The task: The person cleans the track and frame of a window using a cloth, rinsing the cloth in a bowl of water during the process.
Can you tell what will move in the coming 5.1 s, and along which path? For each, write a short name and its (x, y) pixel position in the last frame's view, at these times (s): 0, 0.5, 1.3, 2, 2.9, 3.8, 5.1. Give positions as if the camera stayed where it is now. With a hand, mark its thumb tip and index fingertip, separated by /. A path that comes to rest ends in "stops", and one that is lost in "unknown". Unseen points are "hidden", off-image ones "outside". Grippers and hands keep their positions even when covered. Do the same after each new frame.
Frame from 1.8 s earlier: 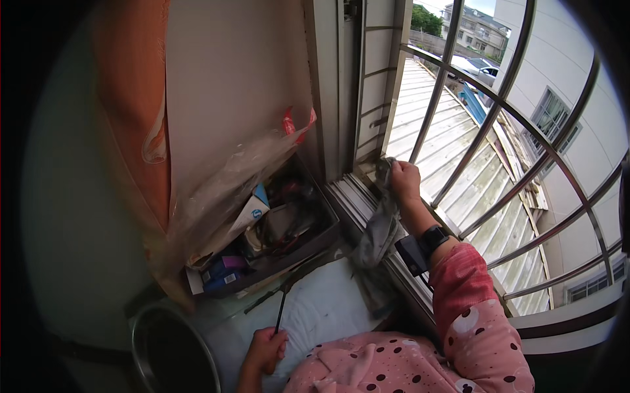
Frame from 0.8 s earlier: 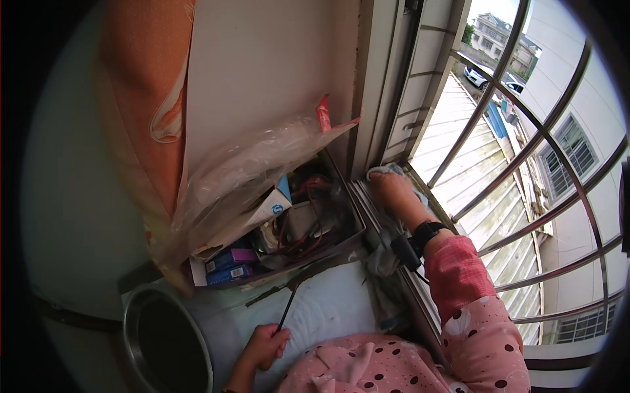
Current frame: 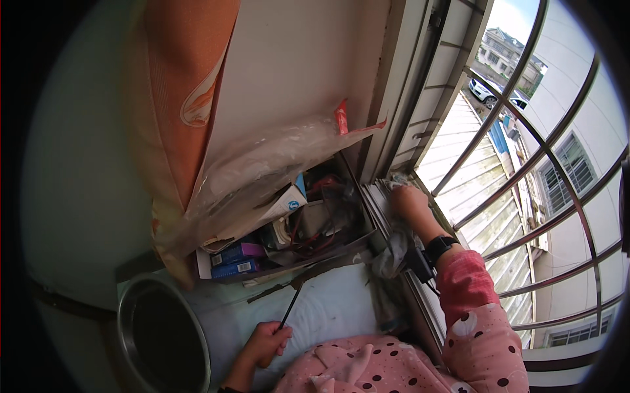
gray and teal cloth: (393, 246) (388, 251) (396, 252) (401, 258) (416, 213) (411, 209) (409, 206)
right hand: (396, 192)/(397, 195) (385, 192)/(388, 186) (390, 207)/(392, 204) (396, 227)/(400, 226) (370, 190)/(376, 189) (366, 184)/(372, 183) (360, 187)/(367, 184)

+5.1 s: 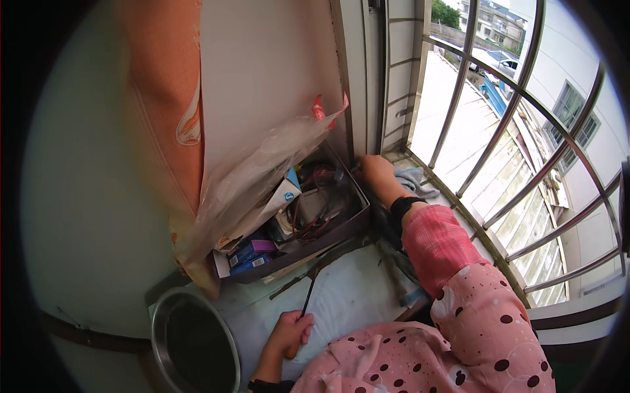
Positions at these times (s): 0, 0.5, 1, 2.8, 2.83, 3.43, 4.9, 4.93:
gray and teal cloth: (409, 184) (427, 254) (409, 229) (429, 255) (431, 255) (413, 227) (435, 239) (433, 241)
orange-handled screwdriver: (302, 314) (304, 312) (305, 315) (305, 316) (305, 316) (302, 315) (317, 296) (321, 295)
left hand: (311, 318)/(312, 327) (312, 316)/(313, 324) (314, 317)/(314, 325) (315, 317)/(314, 327) (315, 317)/(314, 326) (312, 315)/(312, 325) (319, 304)/(316, 297) (326, 302)/(323, 296)
right hand: (358, 175)/(366, 171) (421, 244)/(429, 234) (382, 189)/(380, 183) (447, 249)/(448, 244) (456, 248)/(457, 243) (430, 223)/(435, 205) (468, 272)/(476, 255) (465, 279)/(474, 262)

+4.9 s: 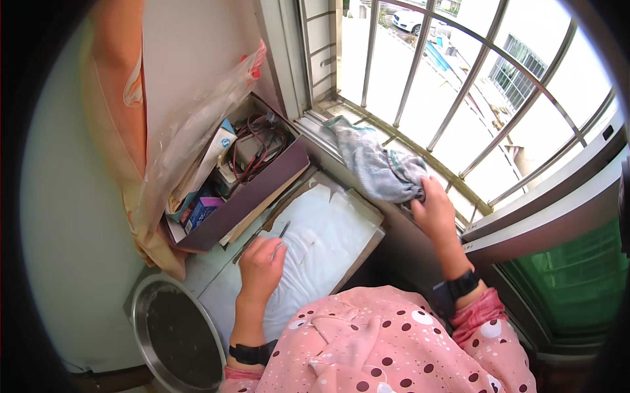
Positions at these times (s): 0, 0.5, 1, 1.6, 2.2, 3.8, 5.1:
gray and teal cloth: (376, 165) (376, 160) (389, 151) (409, 178) (393, 152) (378, 154) (341, 120)
left hand: (284, 249)/(280, 242) (415, 207)/(423, 189) (397, 197)/(416, 184) (457, 220)/(465, 216) (416, 192)/(421, 198) (399, 209)/(413, 205) (314, 147)/(319, 143)
right hand: (420, 196)/(423, 178) (429, 275)/(429, 269) (447, 297)/(446, 291) (456, 313)/(454, 304) (461, 324)/(462, 318) (449, 300)/(446, 297) (439, 293)/(437, 289)

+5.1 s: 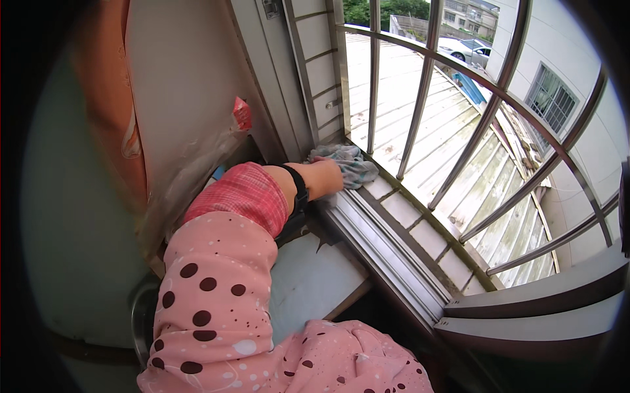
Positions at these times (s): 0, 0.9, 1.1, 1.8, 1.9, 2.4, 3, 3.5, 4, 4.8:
gray and teal cloth: (345, 165) (304, 124) (203, 241) (145, 346) (151, 343) (169, 341) (177, 330) (143, 326) (159, 324) (148, 342)
left hand: (314, 191)/(321, 186) outside unknown
right hand: (420, 350)/(420, 346) (380, 297)/(388, 282) (275, 306)/(307, 228) (149, 301)/(149, 292) (147, 299)/(142, 291) (191, 339)/(172, 328) (184, 316)/(182, 316) (108, 303)/(107, 308) (154, 298)/(151, 298) (130, 337)/(111, 328)

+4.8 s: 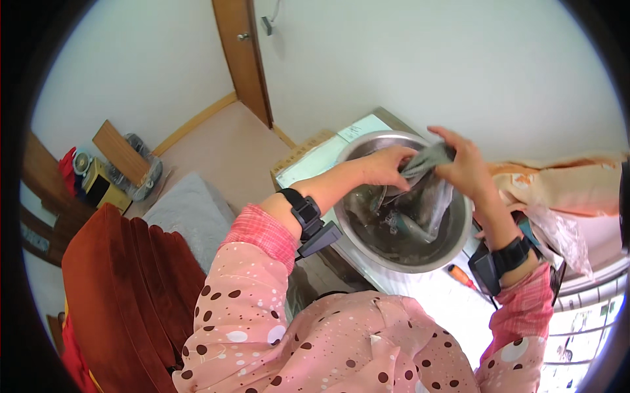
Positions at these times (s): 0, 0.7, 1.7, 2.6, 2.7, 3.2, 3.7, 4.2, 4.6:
gray and teal cloth: (421, 182) (417, 185) (400, 204) (431, 168) (421, 185) (402, 211) (418, 201) (436, 155) (409, 179)
left hand: (407, 189)/(419, 166) (389, 163)/(385, 151) (360, 225)/(380, 208) (381, 181)/(374, 178) (378, 182)/(373, 175) (371, 224)/(377, 209) (390, 203)/(401, 175) (444, 180)/(446, 161) (413, 172)/(422, 170)
right hand: (442, 165)/(435, 127) (456, 155)/(461, 147) (420, 219)/(420, 208) (466, 133)/(468, 114) (452, 158)/(454, 135) (425, 223)/(415, 194) (432, 186)/(418, 173) (462, 99)/(458, 92) (458, 177)/(461, 161)

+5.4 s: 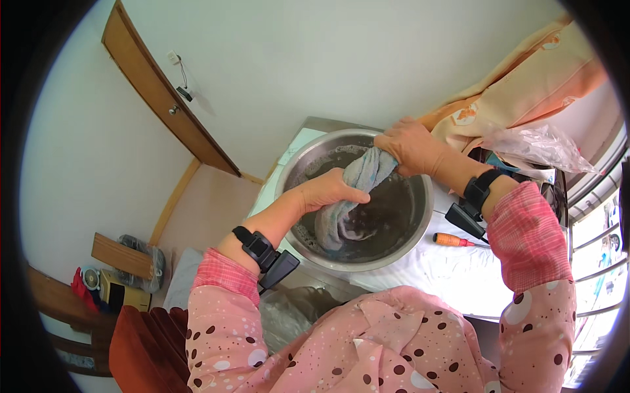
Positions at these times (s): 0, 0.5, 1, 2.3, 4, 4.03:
gray and teal cloth: (356, 182) (364, 179) (337, 155) (365, 181) (359, 155) (360, 156)
left hand: (366, 190)/(369, 189) (350, 191)/(342, 174) (338, 153)/(340, 152) (352, 187)/(354, 167) (364, 185)/(368, 168) (366, 187)/(369, 169)
right hand: (401, 166)/(386, 149) (382, 197)/(384, 198) (382, 177)/(373, 123) (383, 203)/(382, 194) (380, 112)/(371, 110) (382, 110)/(376, 108)

